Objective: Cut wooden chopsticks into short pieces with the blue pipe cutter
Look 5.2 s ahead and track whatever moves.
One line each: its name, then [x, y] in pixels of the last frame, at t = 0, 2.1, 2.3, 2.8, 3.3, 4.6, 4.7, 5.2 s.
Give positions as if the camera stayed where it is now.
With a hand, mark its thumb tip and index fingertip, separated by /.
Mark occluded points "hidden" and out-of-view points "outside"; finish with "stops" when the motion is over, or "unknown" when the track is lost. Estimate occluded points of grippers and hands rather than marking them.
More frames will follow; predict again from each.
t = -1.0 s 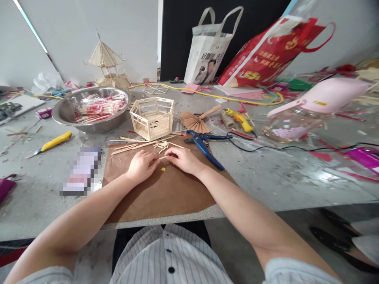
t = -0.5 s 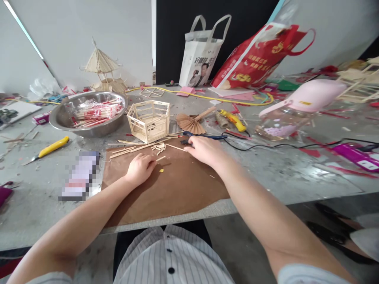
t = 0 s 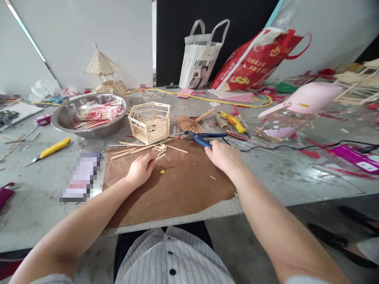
blue pipe cutter: [203, 142] [183, 161] [174, 166] [173, 166] [177, 170] [170, 143] [170, 143] [169, 152]
short wooden chopstick piece: [160, 157] [153, 158] [157, 159] [161, 156] [165, 159] [172, 130] [174, 131] [178, 135]
left hand: [155, 162]/[155, 162] [153, 156]/[154, 164] [158, 159]/[158, 165] [159, 161]/[158, 167] [163, 163]/[160, 171] [170, 176]/[164, 147] [166, 173]/[162, 146] [159, 176]/[166, 151]
right hand: [207, 147]/[213, 148] [197, 176]/[182, 161] [189, 180]/[175, 163] [185, 180]/[174, 168] [188, 182]/[184, 182] [159, 153]/[162, 147] [159, 154]/[160, 148] [182, 138]/[178, 143]

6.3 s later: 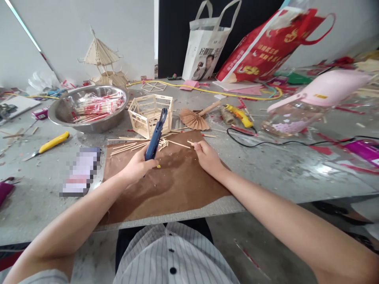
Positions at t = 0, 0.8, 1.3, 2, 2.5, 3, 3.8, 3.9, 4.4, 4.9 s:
blue pipe cutter: [155, 140] [161, 146] [164, 148] [164, 146] [165, 147] [167, 147] [167, 147] [167, 147] [165, 148] [164, 150]
short wooden chopstick piece: [191, 144] [181, 134] [177, 134] [181, 134] [178, 134] [179, 134] [178, 134] [177, 134] [176, 137] [174, 139]
left hand: [158, 163]/[160, 153] [152, 166]/[154, 141] [156, 167]/[157, 142] [152, 166]/[154, 139] [152, 167]/[160, 145] [154, 168]/[160, 143] [157, 166]/[159, 147] [158, 165]/[158, 149] [155, 165]/[154, 157] [155, 165]/[151, 159]
right hand: [195, 145]/[192, 148] [184, 135]/[181, 135] [180, 139]/[177, 138] [188, 133]/[176, 138] [184, 137]/[179, 143] [183, 140]/[181, 143] [181, 141]/[180, 144] [181, 142]/[180, 145] [179, 142]/[178, 148] [177, 144]/[175, 149]

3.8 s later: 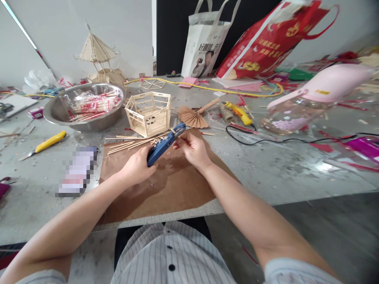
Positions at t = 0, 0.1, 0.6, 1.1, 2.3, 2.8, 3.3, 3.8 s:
blue pipe cutter: [163, 146] [163, 146] [162, 147] [161, 148] [157, 150] [157, 151] [155, 149] [145, 137]
short wooden chopstick piece: [175, 133] [174, 133] [172, 135] [171, 137] [169, 143] [170, 143] [169, 143] [171, 146]
left hand: [153, 165]/[155, 146] [154, 164]/[154, 148] [151, 164]/[150, 156] [152, 164]/[148, 158] [160, 161]/[155, 161] [159, 145]/[150, 162] [155, 143]/[147, 162] [149, 146]/[147, 153]
right hand: [178, 140]/[177, 142] [177, 141]/[176, 143] [175, 141]/[175, 147] [174, 143]/[172, 148] [171, 146]/[171, 150] [170, 145]/[171, 150] [170, 146]/[171, 151] [173, 147]/[174, 147]

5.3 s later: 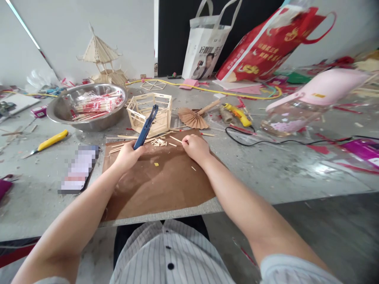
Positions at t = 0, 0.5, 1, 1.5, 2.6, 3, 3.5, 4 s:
blue pipe cutter: [145, 130] [150, 132] [147, 131] [147, 131] [154, 141] [155, 143] stops
thin wooden chopstick: [176, 140] [176, 140] [176, 140] [176, 140] [181, 125] [177, 128] [174, 131] [172, 133]
left hand: [146, 147]/[144, 151] [147, 149]/[145, 149] [147, 148]/[144, 150] [148, 148]/[144, 149] [148, 155]/[145, 140] stops
right hand: [185, 142]/[183, 144] [182, 144]/[182, 146] [172, 130]/[170, 130] [176, 127]/[173, 128] [184, 131]/[182, 127] [178, 134]/[176, 134] [176, 138]/[175, 136] [174, 141]/[171, 138]

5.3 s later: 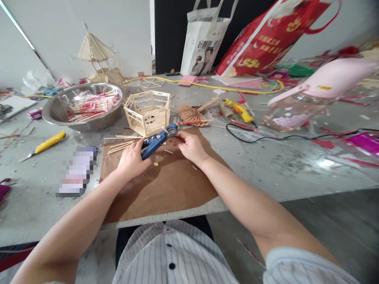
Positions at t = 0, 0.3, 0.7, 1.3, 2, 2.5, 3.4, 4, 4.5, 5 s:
thin wooden chopstick: [168, 133] [168, 133] [168, 134] [168, 134] [167, 137] [167, 138] [169, 139] [175, 130] [178, 123] [173, 128]
left hand: [148, 158]/[145, 139] [147, 158]/[146, 140] [148, 158]/[147, 142] [146, 158]/[147, 148] [151, 154]/[145, 160] [152, 153]/[146, 159] [154, 152]/[147, 157] [148, 151]/[146, 144] [149, 155]/[147, 143] [149, 156]/[148, 141]
right hand: [172, 139]/[168, 138] [172, 139]/[168, 138] [172, 140]/[168, 137] [172, 140]/[168, 137] [170, 143]/[171, 147] [169, 142]/[170, 147] [168, 141]/[172, 147] [179, 128]/[178, 129] [178, 131]/[178, 128] [176, 133]/[176, 132]

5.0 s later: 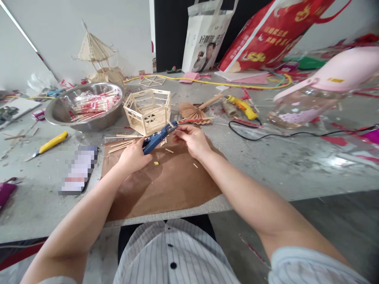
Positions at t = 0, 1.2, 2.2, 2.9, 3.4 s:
blue pipe cutter: [156, 140] [158, 140] [156, 143] [156, 147] [156, 147]
thin wooden chopstick: [173, 126] [169, 128] [166, 136] [170, 144] [170, 145]
left hand: [148, 156]/[147, 140] [149, 155]/[151, 146] [147, 157]/[147, 157] [153, 158]/[152, 155] [153, 157]/[152, 153]
right hand: [175, 131]/[176, 130] [171, 136]/[172, 134] [183, 129]/[181, 135] stops

